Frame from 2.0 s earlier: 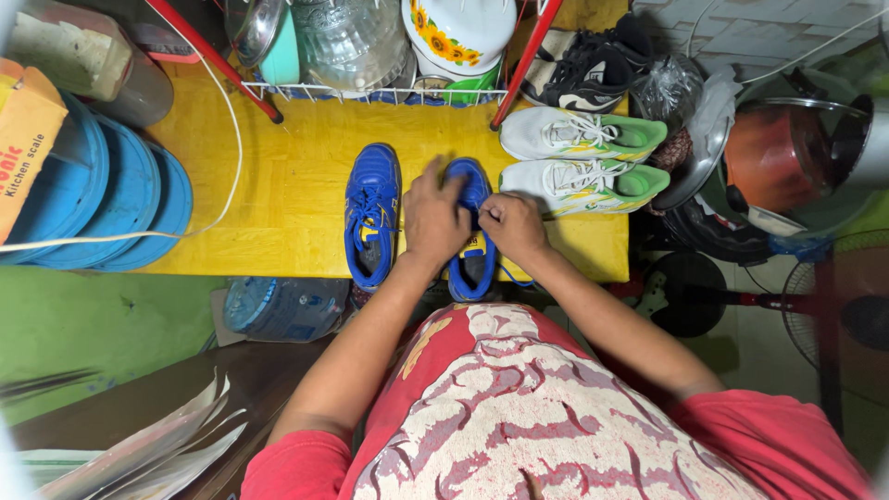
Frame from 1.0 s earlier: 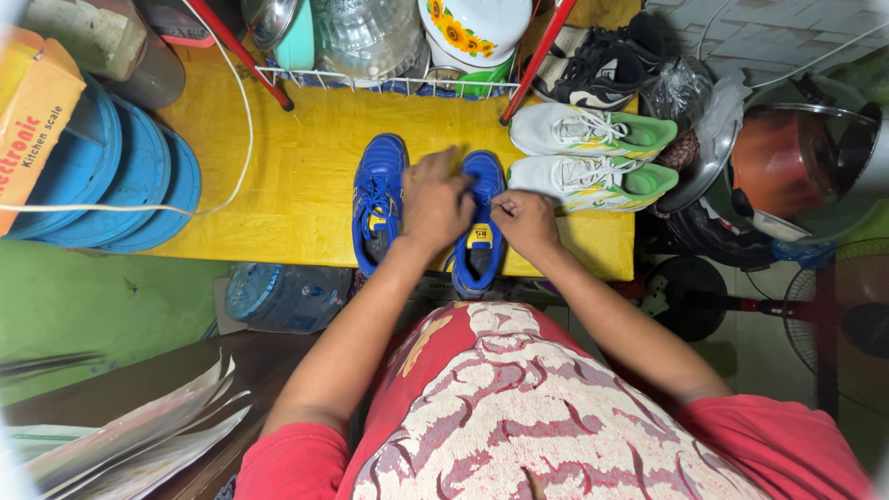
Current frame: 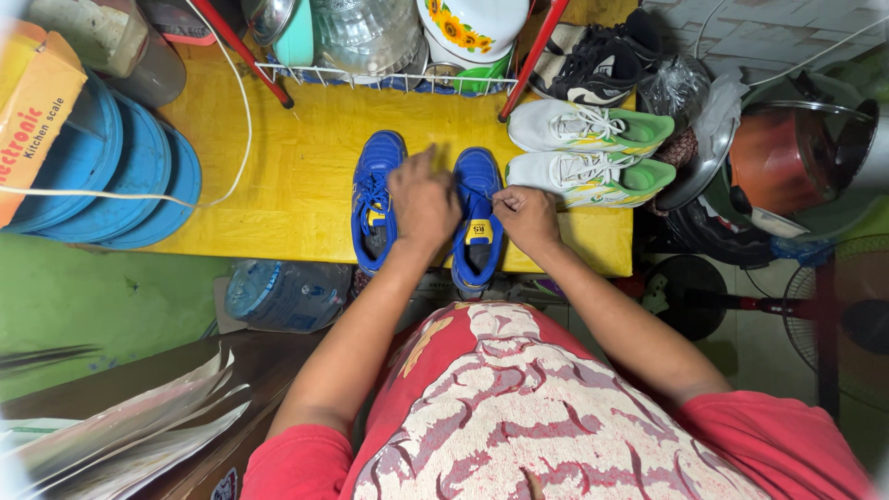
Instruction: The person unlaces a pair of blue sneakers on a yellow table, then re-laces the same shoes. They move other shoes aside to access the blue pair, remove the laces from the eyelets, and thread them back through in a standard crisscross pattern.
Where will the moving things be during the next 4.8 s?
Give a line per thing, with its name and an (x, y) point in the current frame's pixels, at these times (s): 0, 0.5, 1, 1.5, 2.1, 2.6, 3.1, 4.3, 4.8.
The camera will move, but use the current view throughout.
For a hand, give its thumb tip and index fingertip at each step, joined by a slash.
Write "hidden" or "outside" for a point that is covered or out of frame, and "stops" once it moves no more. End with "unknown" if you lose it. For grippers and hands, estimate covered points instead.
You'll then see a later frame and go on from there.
blue sneaker: (476, 219) (478, 219) (478, 218) (477, 221) (461, 237) stops
blue shoelace: (475, 200) (479, 201) (476, 198) (465, 198) (439, 207) (439, 200) (507, 239) (470, 211) (470, 216)
left hand: (450, 188)/(445, 178) (467, 201)/(467, 188) (463, 197)/(462, 188) (442, 210)/(415, 184) (451, 229)/(421, 193) (438, 227)/(435, 226) (435, 225)/(437, 211) (443, 229)/(447, 213) (441, 224)/(445, 216)
right hand: (496, 202)/(495, 197) (494, 201)/(494, 196) (496, 201)/(495, 196) (495, 205)/(492, 201) (445, 204)/(450, 193) (439, 174)/(444, 191) (580, 292)/(568, 294) (464, 181)/(453, 180) (450, 202)/(449, 196)

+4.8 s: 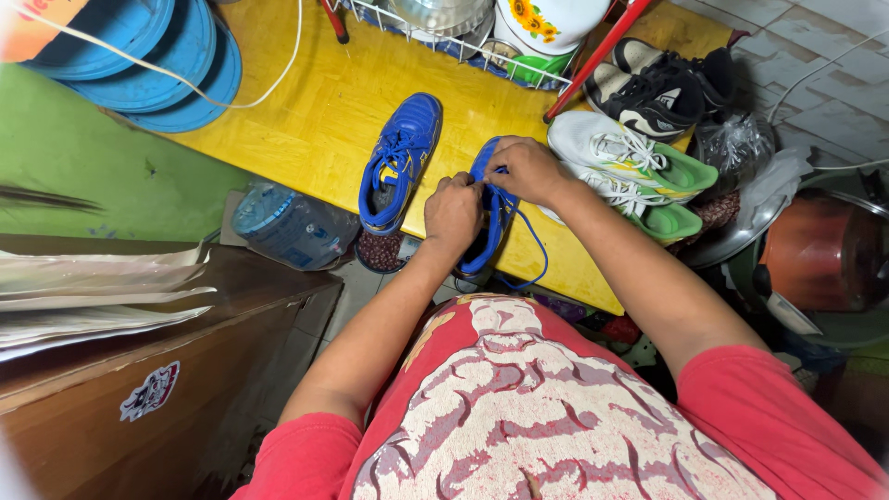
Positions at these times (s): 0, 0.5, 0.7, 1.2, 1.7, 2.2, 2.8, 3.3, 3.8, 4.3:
blue sneaker: (492, 208) (491, 208) (490, 207) (491, 208) (493, 209) (493, 207) (492, 205) (478, 202) stops
blue shoelace: (506, 197) (498, 194) (498, 198) (498, 198) (494, 188) (496, 168) (494, 169) (497, 157) (478, 186) (497, 164)
left hand: (474, 197)/(480, 191) (473, 201)/(477, 193) (473, 202)/(478, 194) (473, 201)/(479, 192) (474, 202)/(479, 192) (474, 201)/(477, 191) (503, 219)/(489, 211) (474, 218)/(466, 220) (465, 224)/(457, 221) (462, 228)/(455, 226)
right hand: (490, 178)/(491, 172) (494, 167)/(487, 152) (487, 172)/(481, 167) (490, 169)/(489, 162) (495, 177)/(472, 163) (511, 140)/(495, 129) (513, 192)/(508, 182) (530, 161)/(532, 156) (496, 199)/(492, 184) (539, 174)/(539, 173)

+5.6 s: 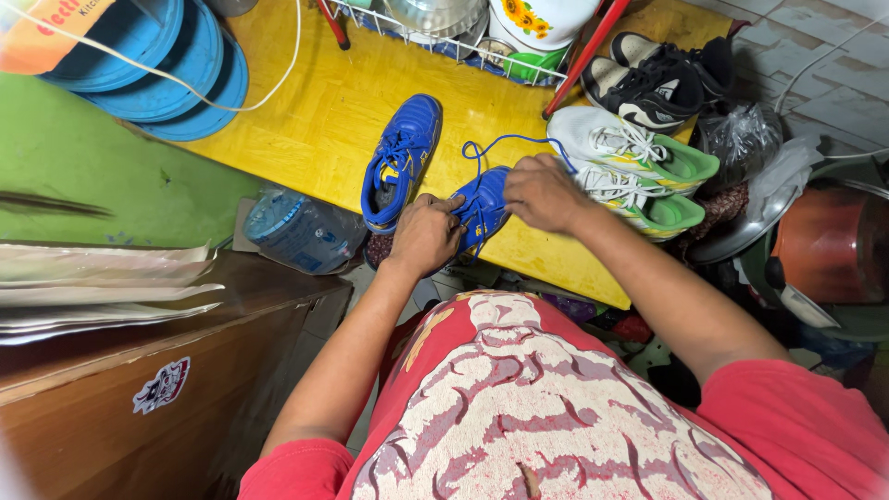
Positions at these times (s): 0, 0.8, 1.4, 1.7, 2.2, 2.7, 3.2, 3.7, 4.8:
blue shoelace: (489, 164) (490, 158) (492, 156) (507, 144) (525, 146) (509, 136) (496, 124) stops
left hand: (462, 231)/(454, 230) (461, 230)/(455, 228) (462, 229)/(457, 221) (462, 229)/(460, 211) (462, 231)/(462, 208) (464, 231)/(459, 224) (465, 229)/(462, 211) (463, 225)/(458, 211) (468, 231)/(458, 233)
right hand: (510, 211)/(510, 203) (498, 218)/(495, 208) (504, 192)/(489, 176) (478, 194)/(471, 191) (482, 177)/(480, 174) (482, 190)/(467, 186) (503, 135)/(487, 121) (475, 179)/(470, 173) (533, 185)/(530, 174)

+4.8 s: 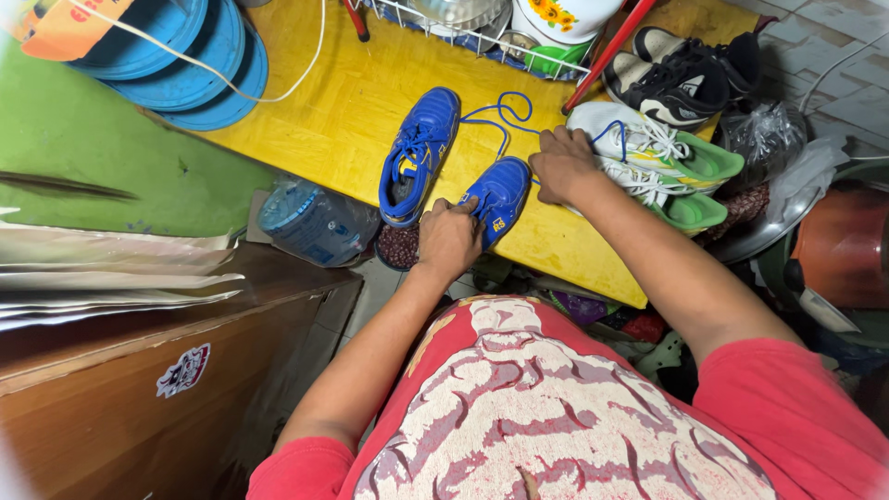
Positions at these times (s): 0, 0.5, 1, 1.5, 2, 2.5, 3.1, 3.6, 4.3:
blue sneaker: (489, 208) (491, 209) (500, 198) (522, 217) stops
blue shoelace: (517, 125) (506, 114) (501, 94) (530, 119) (543, 181) (523, 149) (540, 154) (509, 176) (495, 194)
left hand: (482, 228)/(471, 229) (484, 226)/(476, 218) (508, 220)/(493, 220) (537, 148)/(512, 85) (531, 187)/(516, 190) (483, 127)/(483, 130) (454, 210)/(438, 228) (421, 225)/(414, 238) (454, 228)/(436, 234)
right hand: (548, 183)/(546, 173) (503, 148)/(505, 142) (498, 87)/(505, 81) (546, 118)/(538, 98) (571, 225)/(554, 129) (534, 168)/(507, 175) (613, 81)/(626, 109) (592, 118)/(592, 123) (525, 177)/(522, 185)

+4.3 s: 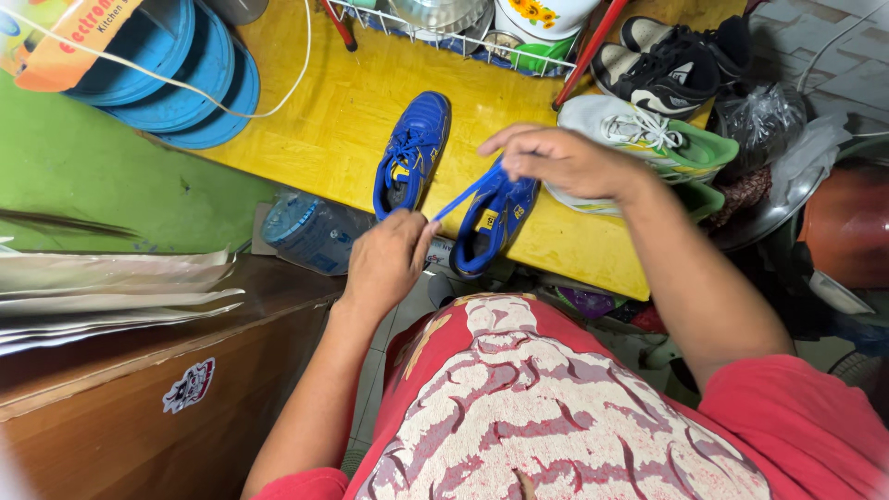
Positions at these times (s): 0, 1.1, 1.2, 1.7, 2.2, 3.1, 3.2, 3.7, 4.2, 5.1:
blue sneaker: (496, 212) (503, 201) (504, 201) (515, 196) (516, 196) (533, 205) stops
blue sneaker: (413, 157) (413, 157) (413, 157) (413, 157) (417, 154) (466, 180) stops
blue shoelace: (469, 192) (628, 239) (592, 230) (624, 219) stops
blue shoelace: (407, 149) (407, 149) (407, 149) (407, 149) (407, 149) (463, 177) (463, 177) (473, 177) (471, 176) (475, 169)
left hand: (439, 228)/(423, 235) (490, 261)/(474, 236) (491, 262)/(474, 235) (519, 273)/(501, 226) (397, 187)/(378, 166) (450, 204)/(445, 183) (449, 203)/(446, 185) (456, 193)/(443, 181) (464, 197)/(455, 177) (460, 191)/(457, 184)
right hand: (505, 172)/(503, 180) (639, 251)/(620, 246) (613, 244)/(587, 236) (522, 248)/(527, 209) (514, 216)/(528, 166) (476, 201)/(485, 187) (466, 197)/(472, 186) (472, 200)/(480, 202) (481, 176)/(477, 161) (500, 155)/(503, 151)

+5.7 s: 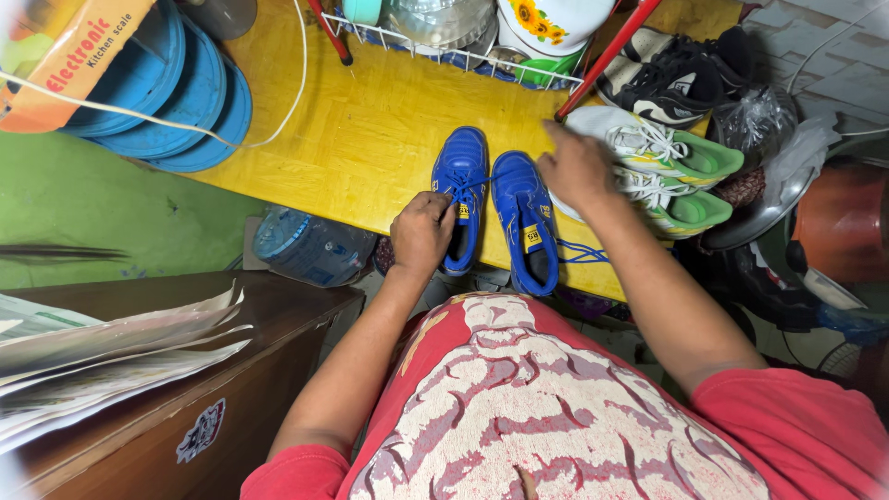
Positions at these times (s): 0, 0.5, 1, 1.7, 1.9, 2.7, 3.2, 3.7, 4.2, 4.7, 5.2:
blue shoelace: (475, 182) (464, 185) (448, 181) (459, 181) (466, 193) (455, 185) (458, 189) stops
left hand: (454, 207)/(450, 203) (452, 208)/(449, 203) (452, 206)/(448, 205) (450, 208)/(447, 200) (451, 206)/(450, 199) (455, 202)/(450, 190) (425, 182)/(430, 191) (350, 208)/(350, 233) (423, 236)/(398, 222) (450, 206)/(441, 206) (440, 201)/(434, 198)
right hand: (540, 155)/(540, 129) (477, 200)/(482, 191) (461, 178)/(464, 166) (487, 180)/(493, 195) (526, 231)/(544, 244) (464, 197)/(460, 192) (483, 191)/(472, 190) (555, 219)/(558, 223) (505, 223)/(519, 216) (478, 203)/(493, 210) (484, 202)/(494, 211)

